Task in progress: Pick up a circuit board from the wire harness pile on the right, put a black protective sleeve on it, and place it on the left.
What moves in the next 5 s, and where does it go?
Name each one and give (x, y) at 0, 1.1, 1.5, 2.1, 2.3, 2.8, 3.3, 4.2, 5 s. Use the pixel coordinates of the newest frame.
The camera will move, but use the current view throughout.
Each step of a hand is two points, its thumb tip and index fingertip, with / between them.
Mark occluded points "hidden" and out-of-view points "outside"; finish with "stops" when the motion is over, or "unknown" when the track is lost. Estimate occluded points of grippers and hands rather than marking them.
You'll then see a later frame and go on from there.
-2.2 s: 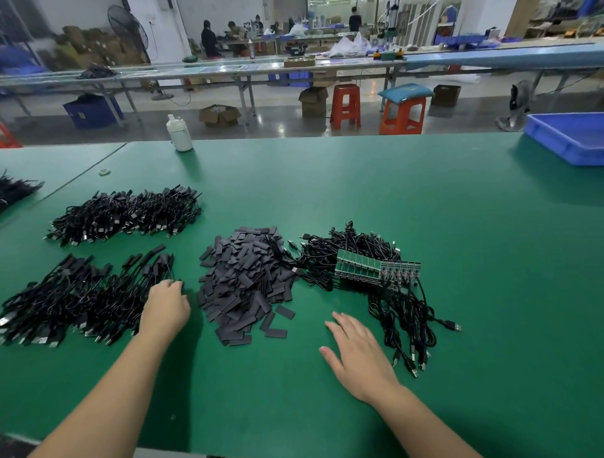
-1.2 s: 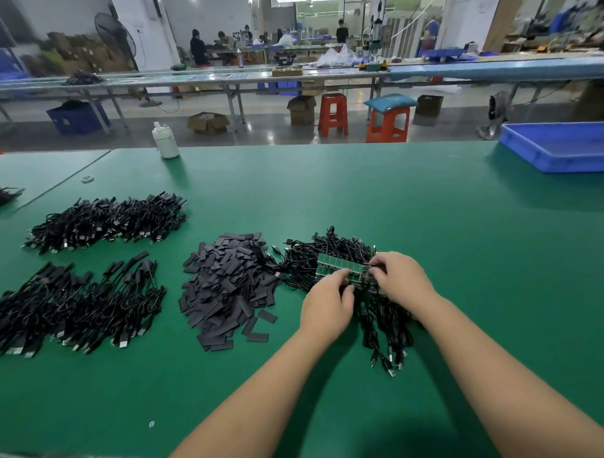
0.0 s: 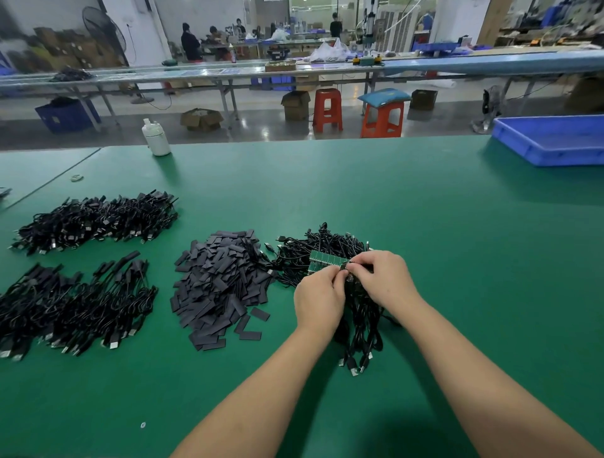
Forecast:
black USB cable with small circuit board: (347, 268) (301, 283) (298, 313) (301, 327) (303, 328) (305, 331) (325, 330) (306, 332) (303, 332)
flat black protective sleeve: (250, 335) hidden hidden hidden hidden (278, 331) (280, 336) (284, 330) (285, 330)
left hand: (343, 267)/(338, 284) (302, 272)/(297, 277) (272, 318)/(268, 310) (253, 344)/(254, 336) (259, 345)/(255, 337) (284, 336)/(289, 325) (284, 337)/(288, 321) (284, 338)/(291, 324) (285, 333)/(292, 320)
right hand: (350, 262)/(347, 265) (309, 288)/(299, 298) (307, 312)/(302, 320) (309, 327)/(306, 333) (309, 328)/(306, 330) (315, 329)/(307, 327) (334, 323)/(325, 325) (317, 332)/(307, 331) (314, 332)/(303, 330)

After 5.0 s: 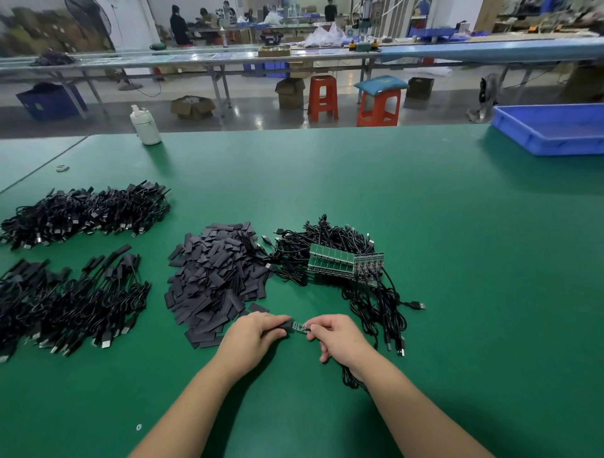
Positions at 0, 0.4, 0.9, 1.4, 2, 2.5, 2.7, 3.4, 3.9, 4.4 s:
flat black protective sleeve: (285, 326) (286, 326) (287, 328) (288, 327) (291, 331) (297, 333) stops
left hand: (285, 329)/(292, 315) (285, 328)/(292, 312) (287, 329)/(295, 314) (288, 334)/(294, 316) (293, 334)/(297, 322) (299, 337)/(305, 328) (299, 339)/(307, 331) (302, 338)/(309, 330) (296, 337)/(301, 329) (299, 335)/(303, 329)

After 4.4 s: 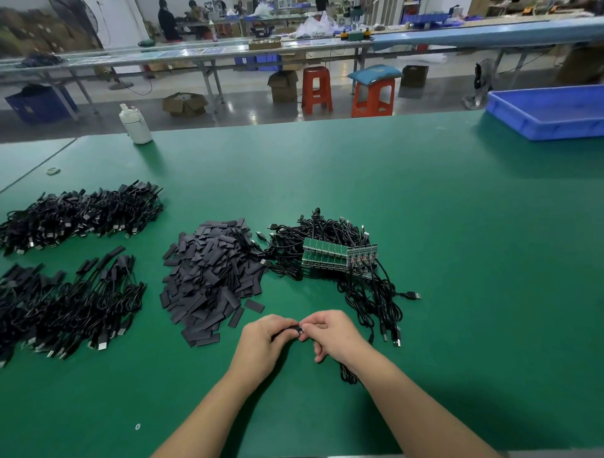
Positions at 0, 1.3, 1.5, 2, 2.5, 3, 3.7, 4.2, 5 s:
black USB cable with small circuit board: (301, 330) (306, 332) (305, 332) (330, 344) (302, 318) (156, 277) (126, 293) stops
flat black protective sleeve: (293, 330) (302, 331) (303, 331) (311, 297) (299, 264) (155, 238) hidden hidden hidden
circuit board strip with black cables: (361, 257) (361, 257) (361, 257) (361, 257) (361, 257) (361, 257) (361, 257) (357, 256) (347, 260)
left hand: (295, 330)/(299, 323) (300, 332)/(306, 322) (299, 330)/(304, 321) (298, 317)/(291, 297) (305, 328)/(306, 327) (158, 276)/(156, 279) (279, 287)/(283, 271) (348, 265)/(339, 251) (335, 260)/(331, 271)
right hand: (304, 326)/(299, 327) (313, 330)/(303, 318) (313, 330)/(302, 317) (306, 315)/(311, 305) (284, 278)/(290, 274) (299, 335)/(309, 301) (304, 330)/(305, 312) (359, 252)/(358, 247) (342, 252)/(338, 256)

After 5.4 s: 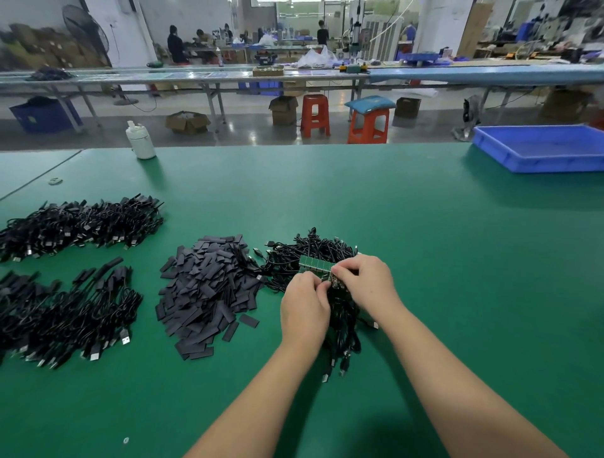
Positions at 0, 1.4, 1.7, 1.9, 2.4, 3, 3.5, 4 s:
black USB cable with small circuit board: (329, 278) (291, 324) (290, 331) (290, 335) (292, 335) stops
flat black protective sleeve: (249, 321) (249, 321) (250, 320) (254, 323) (268, 320) (273, 329) (280, 333) (281, 333)
circuit board strip with black cables: (338, 280) (360, 274) stops
left hand: (323, 278)/(320, 291) (243, 318)/(255, 305) (252, 323)/(254, 316) (255, 326)/(253, 319) (268, 319)/(274, 315) (275, 333)/(280, 317) (278, 337)/(287, 325) (281, 336)/(289, 323)
right hand: (334, 265)/(331, 270) (298, 324)/(292, 326) (296, 332)/(295, 326) (296, 336)/(294, 330) (299, 334)/(294, 329) (304, 331)/(295, 326) stops

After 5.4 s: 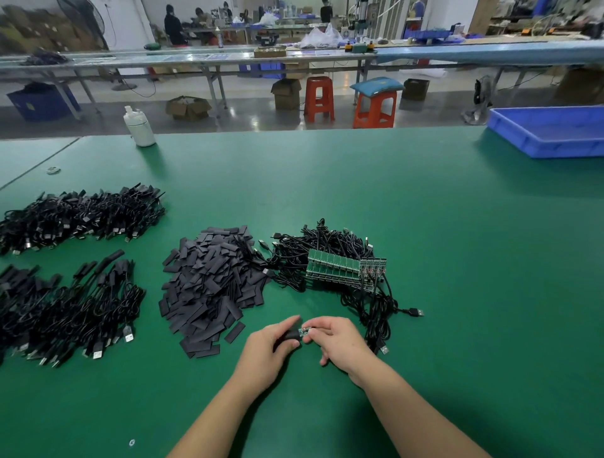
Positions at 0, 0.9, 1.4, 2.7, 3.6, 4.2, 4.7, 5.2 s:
black USB cable with small circuit board: (304, 331) (306, 330) (306, 333) (312, 333) (310, 333) (300, 329) (292, 334) (130, 291)
flat black protective sleeve: (291, 335) (298, 332) (300, 332) (306, 332) (300, 320) (293, 313) (306, 262) (146, 243)
left hand: (296, 342)/(299, 315) (297, 337)/(301, 328) (302, 334)/(304, 327) (304, 336)/(309, 324) (291, 319)/(291, 305) (281, 319)/(288, 300) (296, 335)/(304, 332) (138, 289)/(129, 286)
right hand: (312, 331)/(302, 327) (310, 330)/(306, 327) (309, 332)/(307, 333) (313, 333)/(306, 327) (309, 329)/(302, 331) (301, 320)/(289, 324) (300, 272)/(291, 275) (290, 369)/(299, 325)

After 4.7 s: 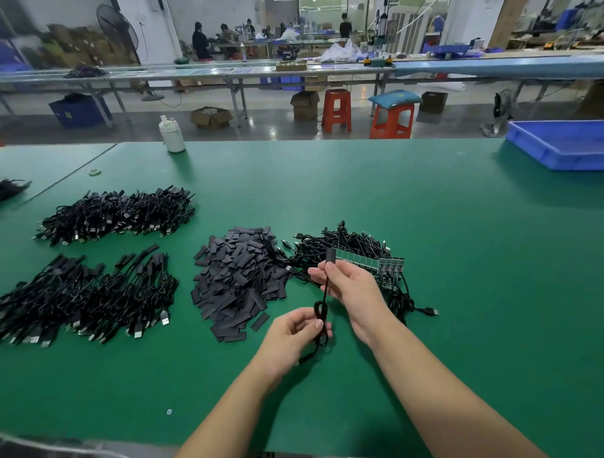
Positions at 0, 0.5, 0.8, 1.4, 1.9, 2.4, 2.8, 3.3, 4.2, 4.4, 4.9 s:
black USB cable with small circuit board: (322, 312) (174, 276) (167, 287) stops
flat black protective sleeve: (330, 256) (185, 236) hidden hidden hidden hidden hidden hidden hidden hidden hidden
black USB cable with small circuit board: hidden hidden hidden hidden hidden (370, 271) (365, 264) (324, 285) (319, 306) (317, 314) (321, 322)
circuit board strip with black cables: (391, 267) (391, 267) (391, 267) (390, 268) (374, 265) (376, 272) (378, 272) (381, 271) (339, 294) stops
left hand: (319, 323)/(326, 320) (177, 277)/(168, 274) (169, 288)/(155, 287) (353, 277)/(356, 268) (373, 269)/(368, 281) (372, 275)/(366, 292) (368, 265)/(361, 283) (329, 260)/(326, 274) (266, 300)/(264, 299) (258, 316)/(249, 312) (271, 317)/(267, 315)
right hand: (325, 265)/(316, 267) (311, 356)/(319, 317) (311, 358)/(319, 319) (386, 259)/(403, 235) (380, 263)/(375, 262) (376, 262)/(373, 270) (378, 264)/(375, 268) (376, 256)/(368, 254) (321, 311)/(313, 316) (324, 323)/(318, 317) (330, 327)/(323, 319)

